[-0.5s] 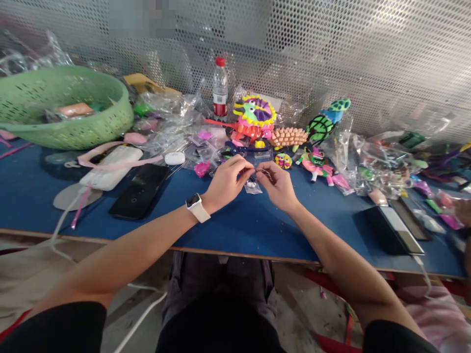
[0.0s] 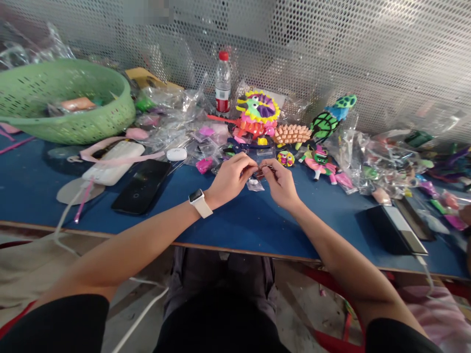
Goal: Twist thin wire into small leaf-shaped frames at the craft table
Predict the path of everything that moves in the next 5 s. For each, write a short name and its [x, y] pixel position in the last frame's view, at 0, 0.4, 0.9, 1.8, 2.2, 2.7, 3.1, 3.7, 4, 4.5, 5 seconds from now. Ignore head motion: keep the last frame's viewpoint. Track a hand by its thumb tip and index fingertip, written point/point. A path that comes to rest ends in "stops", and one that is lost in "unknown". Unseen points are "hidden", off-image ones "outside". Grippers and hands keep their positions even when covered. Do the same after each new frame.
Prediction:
leaf-shaped wire grid frame: [259, 172] [259, 172] [258, 171] [256, 172] [255, 173] [255, 173] [256, 174] [257, 174] [260, 174] [261, 159] [260, 160]
left hand: [256, 167]/[256, 173] [256, 167]/[256, 173] [255, 169]/[256, 173] [253, 170]/[255, 175] [252, 171]/[255, 174] [252, 171]/[255, 175] [253, 170]/[255, 175] [255, 171]/[255, 178] [263, 170]/[255, 174] [253, 156]/[249, 164] [261, 166]/[257, 165]
right hand: [259, 166]/[257, 170] [259, 165]/[257, 171] [259, 169]/[255, 173] [256, 168]/[255, 173] [258, 171]/[254, 173] [255, 170]/[254, 172] [253, 168]/[256, 171] [254, 168]/[257, 171] [257, 165]/[258, 167] [261, 166]/[264, 160] [260, 167]/[266, 158]

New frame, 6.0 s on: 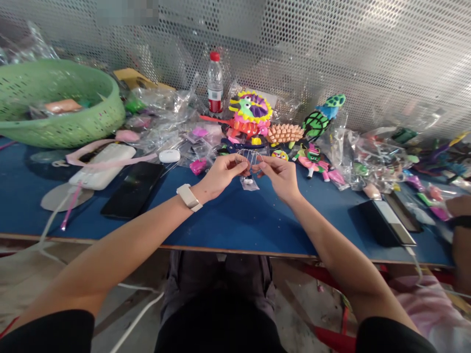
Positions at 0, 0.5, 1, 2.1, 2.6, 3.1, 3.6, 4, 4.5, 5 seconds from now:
leaf-shaped wire grid frame: [250, 159] [261, 153] [266, 156] [264, 172] [264, 172] [261, 176] stops
small clear plastic bag of dark pieces: [249, 183] [250, 182] [250, 187] hidden hidden [216, 170] stops
left hand: [254, 164]/[248, 168] [243, 183]/[253, 178] [250, 189]/[259, 189] [239, 168]/[243, 163] [230, 158]/[232, 154] [182, 144]/[184, 142] [173, 143]/[172, 138] [169, 146]/[170, 139] [174, 142]/[171, 138] [174, 142]/[172, 135]
right hand: [256, 161]/[250, 159] [271, 148]/[268, 148] [277, 145]/[275, 149] [290, 177]/[290, 179] [271, 170]/[269, 167] [266, 168]/[263, 169] stops

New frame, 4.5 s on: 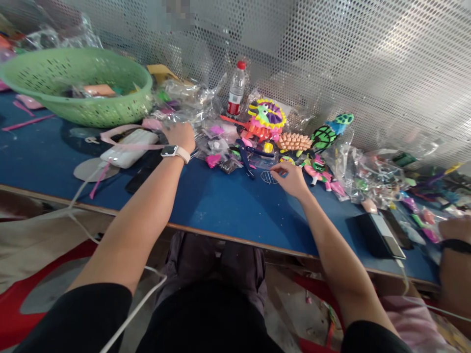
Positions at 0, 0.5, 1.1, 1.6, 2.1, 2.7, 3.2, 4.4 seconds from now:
dark blue pliers: [245, 159] [245, 159] [245, 159] [245, 159] [245, 159] [245, 159] [247, 157] [255, 151]
long thin silver wire: hidden hidden hidden hidden hidden [217, 123] [239, 126] [241, 147]
left hand: [192, 135]/[189, 132] [193, 135]/[191, 129] [188, 137]/[188, 134] [193, 138]/[189, 134] [194, 127]/[185, 121] [218, 116]/[220, 118] [244, 132]/[241, 140] [249, 144]/[237, 159]
right hand: [271, 172]/[268, 172] [270, 172]/[268, 173] [270, 172]/[268, 174] [270, 173]/[267, 174] [270, 173]/[267, 174] [266, 171]/[266, 171] [245, 171]/[250, 147] [253, 162]/[256, 160]

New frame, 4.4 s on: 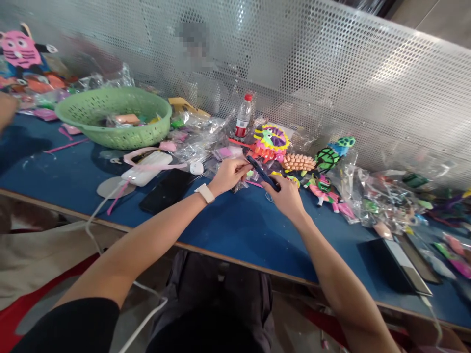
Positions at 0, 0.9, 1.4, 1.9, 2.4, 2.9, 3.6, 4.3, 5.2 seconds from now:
dark blue pliers: [261, 173] [259, 174] [260, 176] [257, 179] [259, 178] [260, 184] [262, 185] stops
long thin silver wire: [248, 168] [229, 201] [237, 202] [230, 204] [234, 204] [250, 172] [249, 165] [249, 164] [250, 160]
left hand: [255, 165]/[244, 179] [248, 162]/[249, 155] [255, 183]/[257, 167] [255, 185]/[254, 171] [256, 184]/[255, 171] [257, 175]/[254, 157] [260, 169]/[254, 168] [261, 167]/[256, 167] [261, 169]/[258, 172]
right hand: [259, 181]/[262, 179] [263, 177]/[264, 192] [264, 176]/[264, 194] [260, 179]/[261, 197] [263, 177]/[262, 196] [257, 177]/[261, 196] [259, 177]/[264, 199] stops

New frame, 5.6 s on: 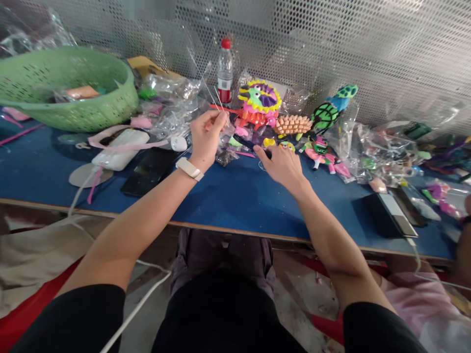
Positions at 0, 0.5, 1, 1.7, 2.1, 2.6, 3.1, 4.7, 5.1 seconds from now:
dark blue pliers: [248, 145] [243, 136] [242, 137] stops
long thin silver wire: [215, 99] [221, 107] [239, 137] [245, 145] [228, 113] [246, 146] [224, 131] hidden hidden
left hand: [227, 111]/[229, 118] [236, 123]/[231, 129] [249, 142]/[244, 144] [252, 147]/[248, 149] [246, 134]/[241, 138] [253, 153]/[248, 155] [241, 126]/[235, 131] [199, 131]/[203, 135] unknown
right hand: [253, 146]/[264, 162] [237, 140]/[249, 133] [237, 135]/[240, 135] [247, 141]/[245, 138] [253, 136]/[253, 140] [246, 144]/[248, 140] [253, 136]/[251, 144] [243, 143]/[242, 142] [243, 144]/[242, 144]

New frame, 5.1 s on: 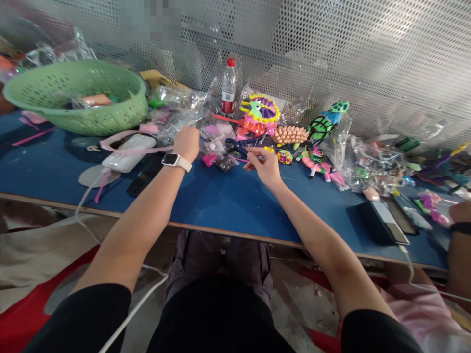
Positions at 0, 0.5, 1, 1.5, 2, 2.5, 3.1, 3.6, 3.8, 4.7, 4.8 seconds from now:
leaf-shaped wire grid frame: hidden [269, 175] [269, 179] [264, 169] [260, 162] [262, 162] [259, 164] [255, 168] stops
short cut piece of silver wire: [247, 150] [261, 156] [271, 172] [268, 161] [272, 157] [267, 156] [263, 158] [260, 163] stops
right hand: [244, 152]/[243, 152] [263, 156]/[260, 156] [270, 174]/[270, 174] [264, 159]/[270, 165] [277, 155]/[277, 158] [274, 160]/[274, 160] [267, 162]/[269, 164] [260, 164]/[263, 167] stops

